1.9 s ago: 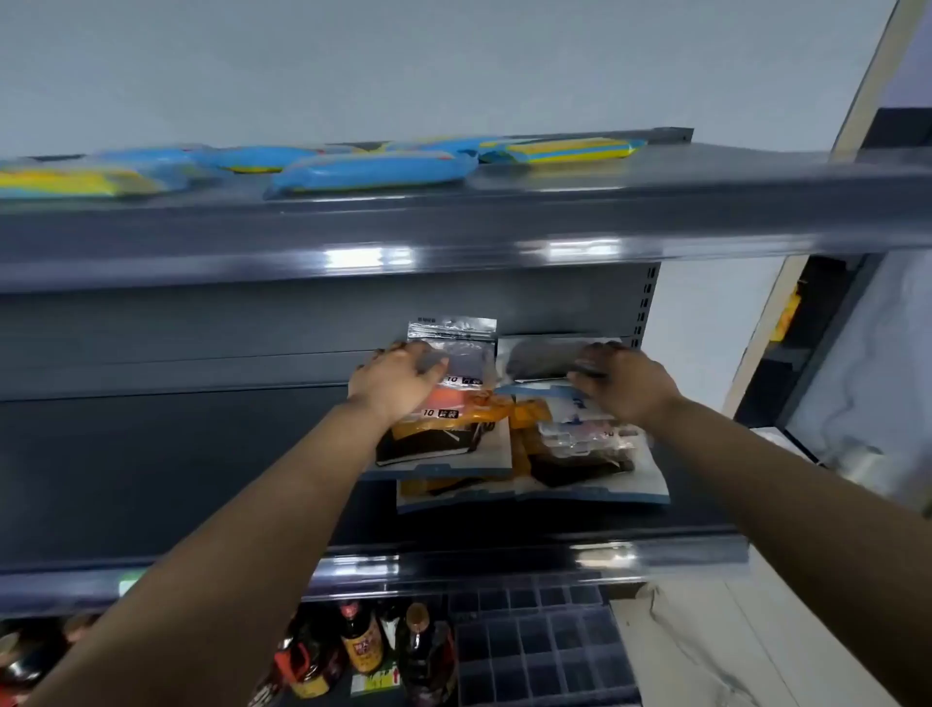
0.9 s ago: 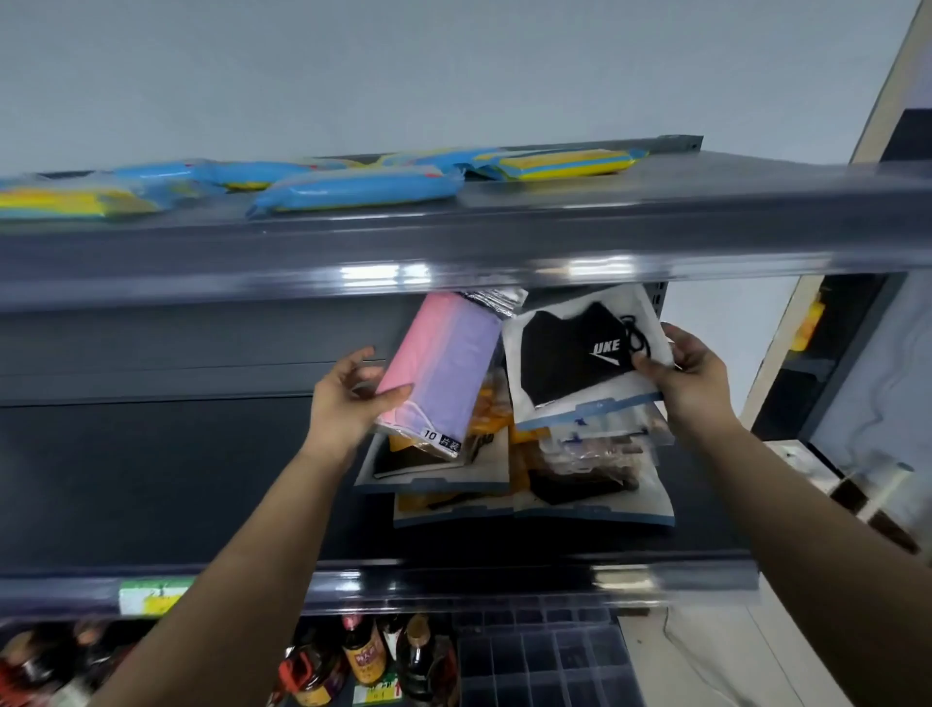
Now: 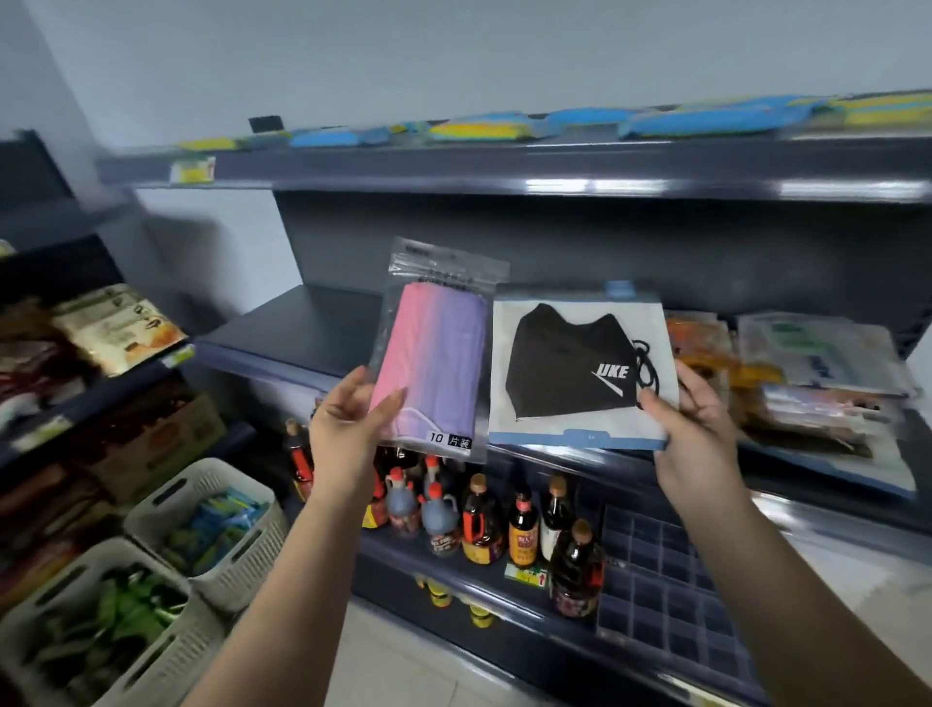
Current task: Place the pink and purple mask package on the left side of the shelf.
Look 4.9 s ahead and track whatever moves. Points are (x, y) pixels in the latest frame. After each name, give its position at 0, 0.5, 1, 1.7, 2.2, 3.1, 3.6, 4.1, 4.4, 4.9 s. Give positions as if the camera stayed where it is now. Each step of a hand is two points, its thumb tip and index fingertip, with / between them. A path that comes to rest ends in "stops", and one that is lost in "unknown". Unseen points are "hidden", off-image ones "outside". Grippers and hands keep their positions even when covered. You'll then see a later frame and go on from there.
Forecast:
pink and purple mask package: (433, 357) (243, 360) (212, 349) (267, 317) (293, 321) (308, 309) stops
black mask package: (578, 367) (376, 357) (335, 344) (368, 325) (381, 334) (394, 327) (371, 315) stops
left hand: (401, 395)/(375, 372) (183, 393)/(154, 367) (158, 371)/(134, 353) (231, 321)/(214, 313) (253, 319)/(243, 311) (289, 323)/(297, 317) (337, 309)/(347, 290) (431, 345)/(446, 314) (503, 352)/(517, 317) (613, 325)/(614, 296)
right hand: (637, 393)/(652, 354) (390, 377)/(411, 343) (332, 355)/(356, 330) (354, 325)/(381, 316) (351, 328)/(383, 319) (332, 329)/(353, 319) (364, 311)/(384, 297) (460, 361)/(490, 341) (535, 378)/(571, 352) (657, 348)/(690, 321)

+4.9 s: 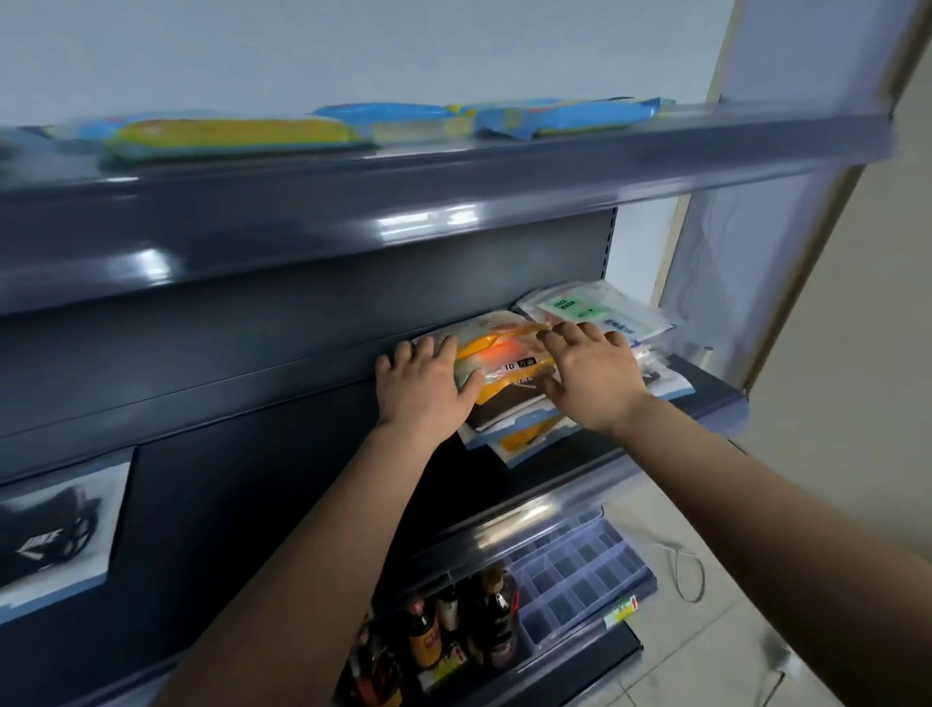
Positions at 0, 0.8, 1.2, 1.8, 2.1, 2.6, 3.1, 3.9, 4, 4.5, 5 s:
green and pink mask package: (502, 354) (490, 356) (485, 358) (473, 361) (441, 374) (225, 503) outside (15, 537) (19, 530) outside outside
orange cartoon mask package: (481, 334) (482, 329) (514, 281) (533, 278) (508, 298) (347, 381) (248, 487) (252, 466) stops
left hand: (479, 366)/(449, 332) (478, 348)/(445, 337) (478, 364)/(453, 364) (464, 393)/(415, 376) (424, 425)/(383, 396) (192, 621)/(117, 597) outside outside outside outside outside
right hand: (538, 372)/(541, 330) (510, 316)/(514, 313) (535, 294)/(547, 270) (573, 295)/(575, 272) (554, 319)/(552, 291) (415, 408)/(410, 367) (305, 525)/(321, 467) (268, 473)/(314, 433) (273, 460)/(314, 418) outside/(20, 505) outside

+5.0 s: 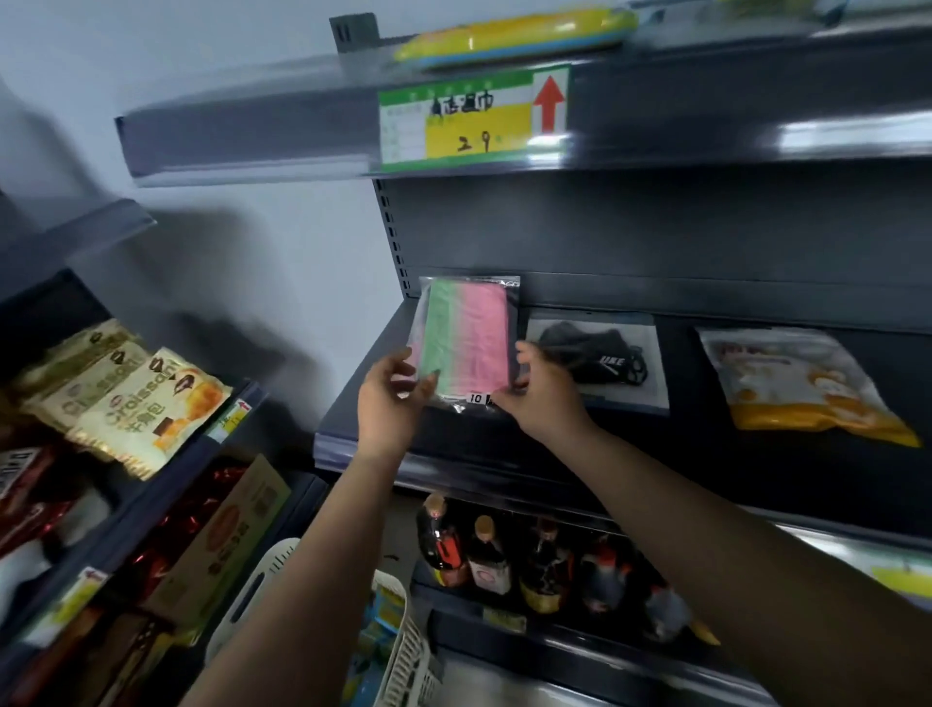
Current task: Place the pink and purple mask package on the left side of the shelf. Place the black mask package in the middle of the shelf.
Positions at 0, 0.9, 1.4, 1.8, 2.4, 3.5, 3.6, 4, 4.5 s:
black mask package: outside outside outside outside outside outside outside outside (687, 443)
left hand: (434, 370)/(413, 354) (575, 368)/(568, 329) outside outside outside outside outside outside (753, 516)/(754, 481)
right hand: (494, 390)/(515, 341) (636, 379)/(647, 341) outside outside outside outside outside outside outside

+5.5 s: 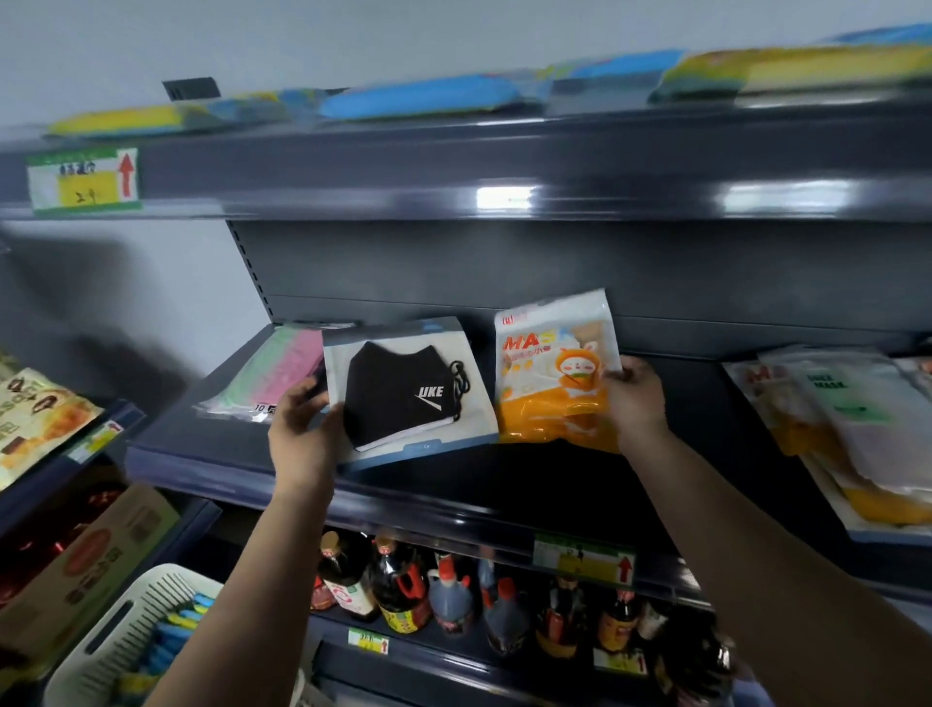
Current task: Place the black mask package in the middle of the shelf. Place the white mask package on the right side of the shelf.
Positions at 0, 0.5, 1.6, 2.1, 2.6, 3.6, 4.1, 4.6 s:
black mask package: (408, 392) (403, 376) (406, 372) stops
pastel mask package with green label: (866, 415) (866, 415) (866, 415) (866, 415) (866, 415) (785, 424) (774, 431) (653, 445)
white mask package with green label: outside outside outside outside outside outside outside (854, 425)
left hand: (339, 404)/(322, 380) (333, 380)/(320, 357) (438, 383)/(446, 348) (761, 465)/(759, 404) (915, 475)/(893, 419) (870, 434)/(802, 387) (904, 472)/(839, 428) (759, 505)/(683, 469)
right hand: (606, 368)/(603, 362) (437, 412)/(440, 350) (477, 397)/(493, 357) (867, 500)/(889, 447) outside outside outside outside

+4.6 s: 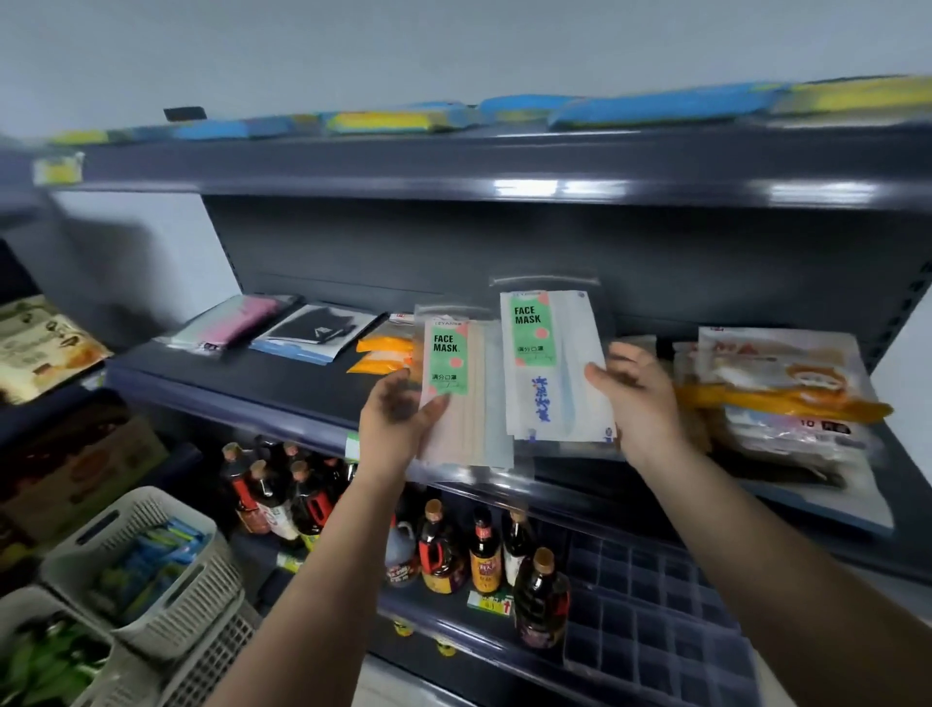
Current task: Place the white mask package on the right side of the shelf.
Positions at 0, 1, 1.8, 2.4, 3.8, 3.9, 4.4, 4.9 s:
pastel mask package with green label: (466, 389) (482, 380) (485, 364) hidden hidden hidden hidden hidden
white mask package with green label: (555, 364) (551, 334) (545, 348) (490, 364) (488, 378) stops
orange cartoon mask package: (571, 358) (571, 358) (571, 358) (571, 358) (623, 370) (622, 369) (604, 390) (466, 397)
orange cartoon mask package: (782, 375) (782, 375) (782, 375) (782, 375) (770, 373) (775, 375) (773, 349) (572, 352)
left hand: (445, 398)/(416, 378) (463, 375)/(456, 356) (477, 397)/(486, 393) (454, 395)/(468, 375) (620, 378)/(574, 344) (608, 380)/(577, 348) (579, 385)/(562, 361) (431, 398)/(422, 363)
right hand: (584, 367)/(606, 346) (566, 338)/(584, 333) (559, 343)/(585, 338) (492, 398)/(504, 390) (801, 378)/(846, 367) (805, 382)/(855, 368) (803, 366)/(826, 356) (597, 373)/(609, 352)

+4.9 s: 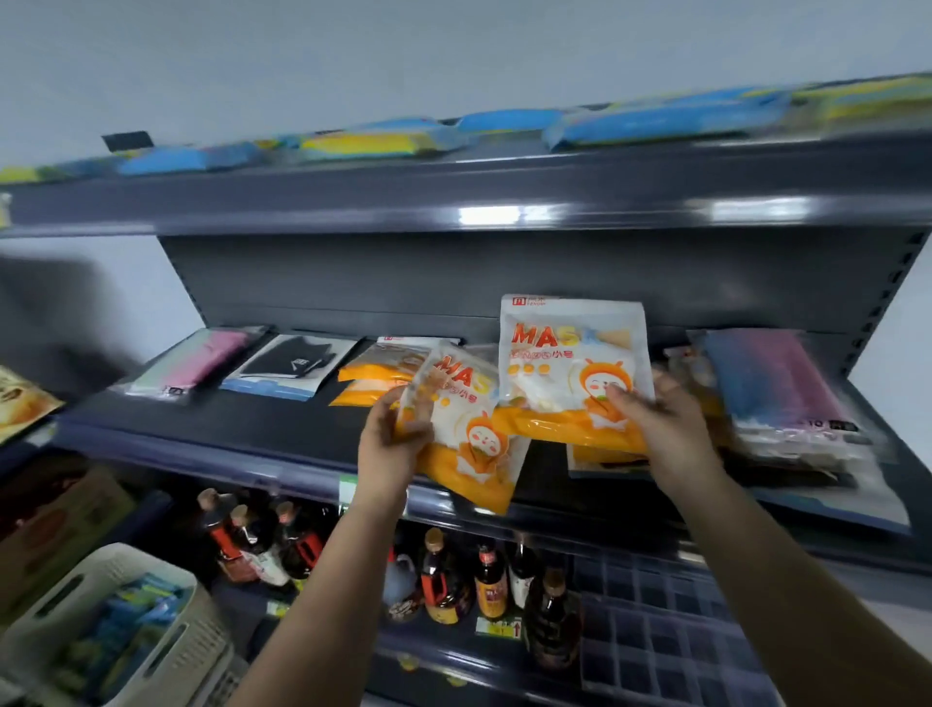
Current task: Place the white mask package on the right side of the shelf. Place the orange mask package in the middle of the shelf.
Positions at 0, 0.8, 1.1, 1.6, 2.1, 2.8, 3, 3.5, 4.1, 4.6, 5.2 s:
orange cartoon mask package: (466, 426) (290, 382) (320, 354) (361, 349) (379, 354) (377, 360) (377, 360) (377, 360) hidden hidden hidden
orange cartoon mask package: (572, 370) (421, 377) (432, 340) (428, 336) (416, 353) stops
blue and pink mask package: (779, 382) (779, 382) (779, 382) (779, 382) (779, 382) (779, 382) (779, 382) (779, 382) (776, 368) (798, 365) (886, 344)
orange cartoon mask package: (692, 376) (692, 376) (692, 376) (692, 376) (692, 376) (692, 376) (692, 376) (692, 376) (692, 376) (713, 378) (745, 369)
left hand: (429, 432)/(417, 396) (255, 395)/(242, 369) (294, 361)/(275, 345) (339, 354)/(338, 349) (337, 347)/(329, 337) (441, 379)/(458, 332) (497, 392)/(512, 348) (658, 421)/(656, 375) (727, 400)/(711, 365) (710, 383)/(687, 369) (717, 378)/(684, 347)
right hand: (603, 392)/(612, 369) (427, 394)/(444, 378) (433, 350)/(455, 340) (432, 335)/(448, 332) (426, 345)/(460, 333) (498, 412)/(533, 382) (558, 433)/(597, 402) (737, 448)/(779, 415) (799, 396)/(839, 387) (834, 370)/(847, 374) (911, 362)/(927, 360)

